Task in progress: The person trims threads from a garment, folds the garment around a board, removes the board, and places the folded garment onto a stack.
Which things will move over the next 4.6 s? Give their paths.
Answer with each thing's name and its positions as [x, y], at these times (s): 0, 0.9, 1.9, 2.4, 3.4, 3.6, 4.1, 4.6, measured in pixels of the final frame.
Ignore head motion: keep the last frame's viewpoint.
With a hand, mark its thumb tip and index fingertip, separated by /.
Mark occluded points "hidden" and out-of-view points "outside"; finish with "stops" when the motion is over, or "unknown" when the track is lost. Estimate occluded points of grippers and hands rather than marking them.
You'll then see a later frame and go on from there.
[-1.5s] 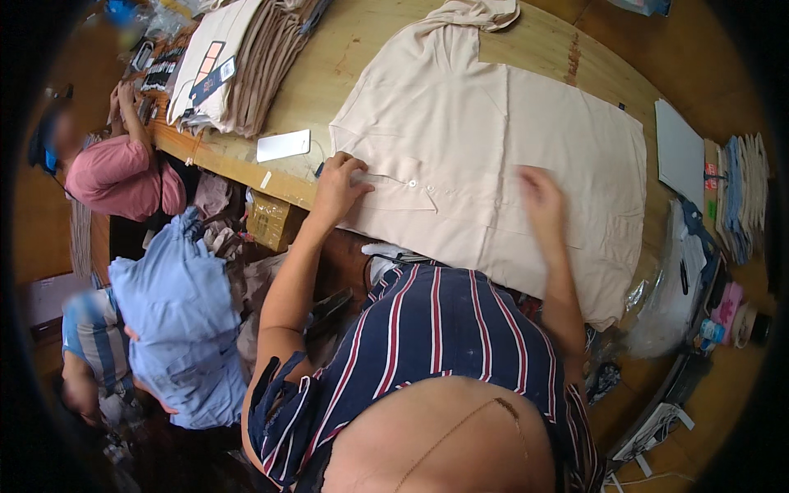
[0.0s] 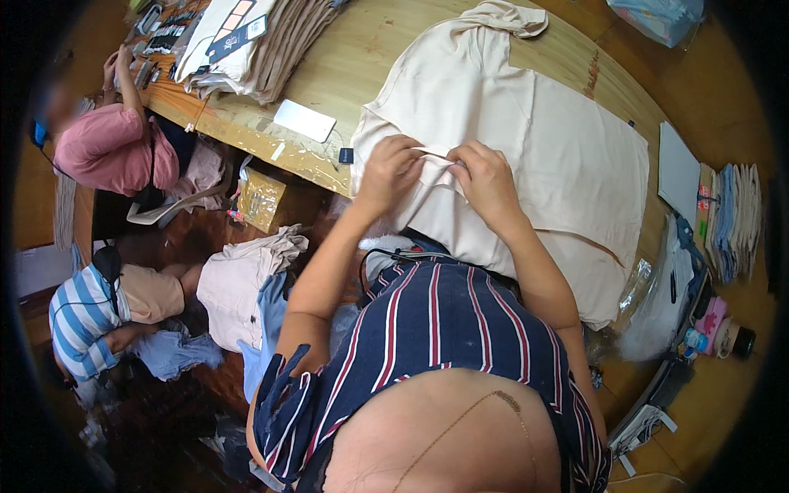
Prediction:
cream long-sleeved shirt with hang tag: [505, 173] [505, 169] outside [521, 106] [522, 158] [533, 153] stops
pale grey folding board: [678, 170] [678, 170] [678, 170] [678, 170] [678, 170] [678, 170] [686, 177] [672, 119]
left hand: [420, 164]/[419, 157] [396, 92]/[377, 77] unknown
right hand: [450, 169]/[452, 160] [629, 168]/[635, 169] unknown

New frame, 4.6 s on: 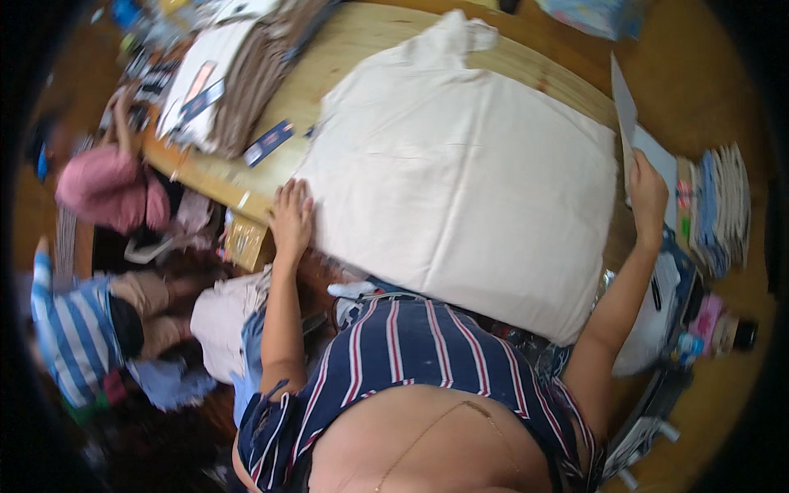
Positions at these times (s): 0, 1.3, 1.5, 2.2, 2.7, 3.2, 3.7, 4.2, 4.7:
cream long-sleeved shirt with hang tag: [459, 187] [459, 187] [459, 187] [491, 173] [481, 180] [459, 217] [445, 215] [436, 210] [438, 219]
pale grey folding board: [624, 117] [367, 161] [364, 166] [394, 173] stops
left hand: [314, 199]/[304, 178] [344, 197]/[329, 179] [350, 202]/[332, 182] [387, 87]/[383, 84] [388, 48]/[385, 35] [329, 169]/[342, 158] [330, 177]/[342, 157] [333, 171]/[345, 149] [328, 156]/[343, 145]
right hand: [642, 168]/[641, 160] [438, 206]/[460, 186] [441, 209]/[465, 179] [595, 138]/[601, 130] [623, 139]/[628, 136] [605, 288]/[606, 280] [415, 89]/[436, 81] [515, 84]/[502, 52] [492, 235]/[496, 196]

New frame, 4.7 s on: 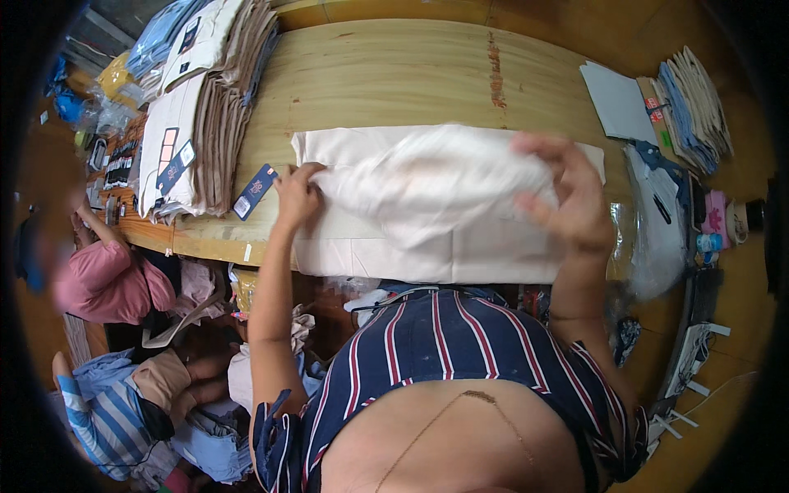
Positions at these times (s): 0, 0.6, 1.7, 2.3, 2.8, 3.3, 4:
cream long-sleeved shirt with hang tag: [444, 210] [456, 204] [487, 213] [485, 193] [485, 193] [485, 193] [467, 205]
left hand: [313, 185]/[324, 170] [356, 164]/[349, 139] [252, 244]/[263, 225] [464, 198]/[467, 165] [329, 210]/[322, 177] [317, 247]/[294, 231] [315, 266]/[316, 262]
right hand: [512, 205]/[507, 167] [563, 179]/[576, 160] [636, 255]/[637, 246] [575, 178]/[591, 161] [561, 186]/[573, 171] [564, 186]/[576, 167] [427, 256]/[406, 218]

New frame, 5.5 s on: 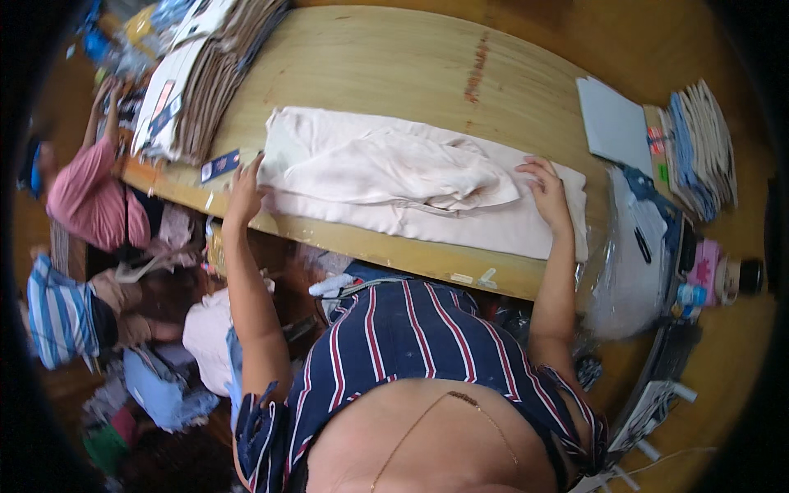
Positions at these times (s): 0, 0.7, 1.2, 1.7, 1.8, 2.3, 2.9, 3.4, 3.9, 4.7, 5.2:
cream long-sleeved shirt with hang tag: [413, 179] [420, 183] [389, 174] [390, 178] [389, 179] [378, 178] [405, 183] [396, 181] [395, 182] [391, 190] [372, 181]
left hand: [265, 186]/[263, 155] [461, 208]/[471, 174] [460, 136]/[466, 140] [452, 170]/[463, 135] [457, 179]/[474, 153] [501, 156]/[499, 143] [502, 258]/[518, 221] [476, 266]/[496, 244] [496, 241]/[494, 230] [316, 179]/[300, 177] [300, 138]/[292, 139]
right hand: [532, 185]/[523, 173] [539, 240]/[557, 243] [483, 201]/[478, 181] [491, 251]/[485, 233] [514, 221]/[510, 210] [504, 191]/[508, 189] [518, 190]/[522, 169] [513, 179]/[519, 175] [535, 210]/[524, 193] [384, 112]/[394, 107] [388, 101]/[395, 97]

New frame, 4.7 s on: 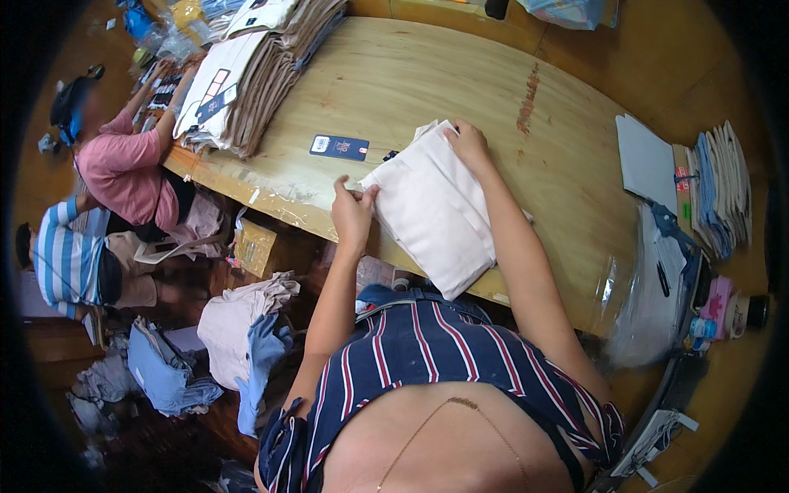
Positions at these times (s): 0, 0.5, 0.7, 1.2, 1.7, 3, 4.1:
cream long-sleeved shirt with hang tag: [440, 207] [422, 196] [402, 179] [427, 206] [427, 206] [398, 179] [409, 93]
left hand: [373, 186]/[355, 183] [358, 144]/[349, 144] [358, 120]/[347, 110] [302, 369]/[259, 256] [369, 195]/[349, 148] [382, 251]/[387, 231] [339, 66]/[327, 54]
right hand: [442, 131]/[450, 127] [447, 121]/[453, 118] [493, 157]/[494, 158] [639, 400]/[674, 371] [558, 203]/[563, 168] [440, 248]/[446, 248] [478, 70]/[480, 55]

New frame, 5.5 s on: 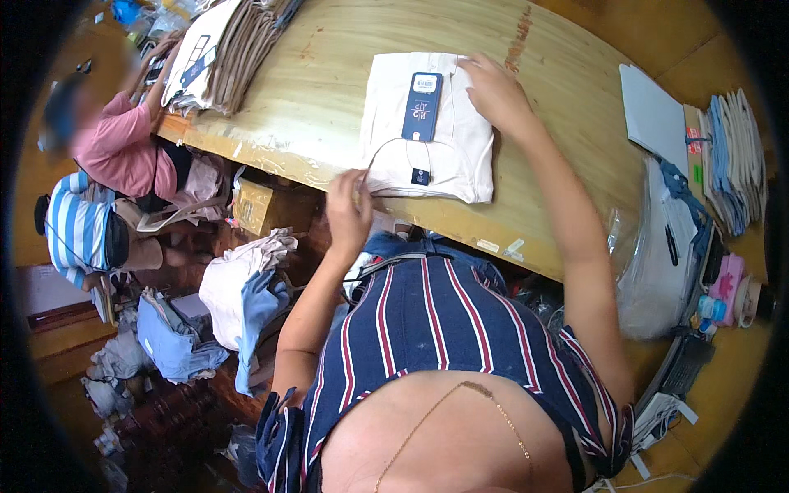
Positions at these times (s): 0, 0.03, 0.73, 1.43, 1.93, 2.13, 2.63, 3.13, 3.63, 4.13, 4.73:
cream long-sleeved shirt with hang tag: [428, 129] [428, 128] [370, 115] [219, 52] [222, 51] [222, 51] [222, 51] [222, 51] [222, 51] hidden hidden
left hand: [373, 193]/[371, 174] [361, 183]/[353, 165] [311, 137]/[297, 134] [180, 81]/[177, 84] [250, 12]/[246, 2] [246, 12]/outside [247, 11]/[237, 17] [241, 15]/[234, 20] [360, 88]/[362, 65] [459, 327]/[488, 336] [463, 365]/[475, 374]
right hand: [471, 90]/[466, 69] [478, 94]/[480, 71] [412, 146]/[409, 127] [208, 77]/[216, 59] [362, 99]/[362, 74] [394, 98]/[394, 75] [395, 97]/[397, 76] [389, 95]/[389, 75] [524, 219]/[535, 209] [428, 473]/[433, 476] [385, 469]/[379, 467]

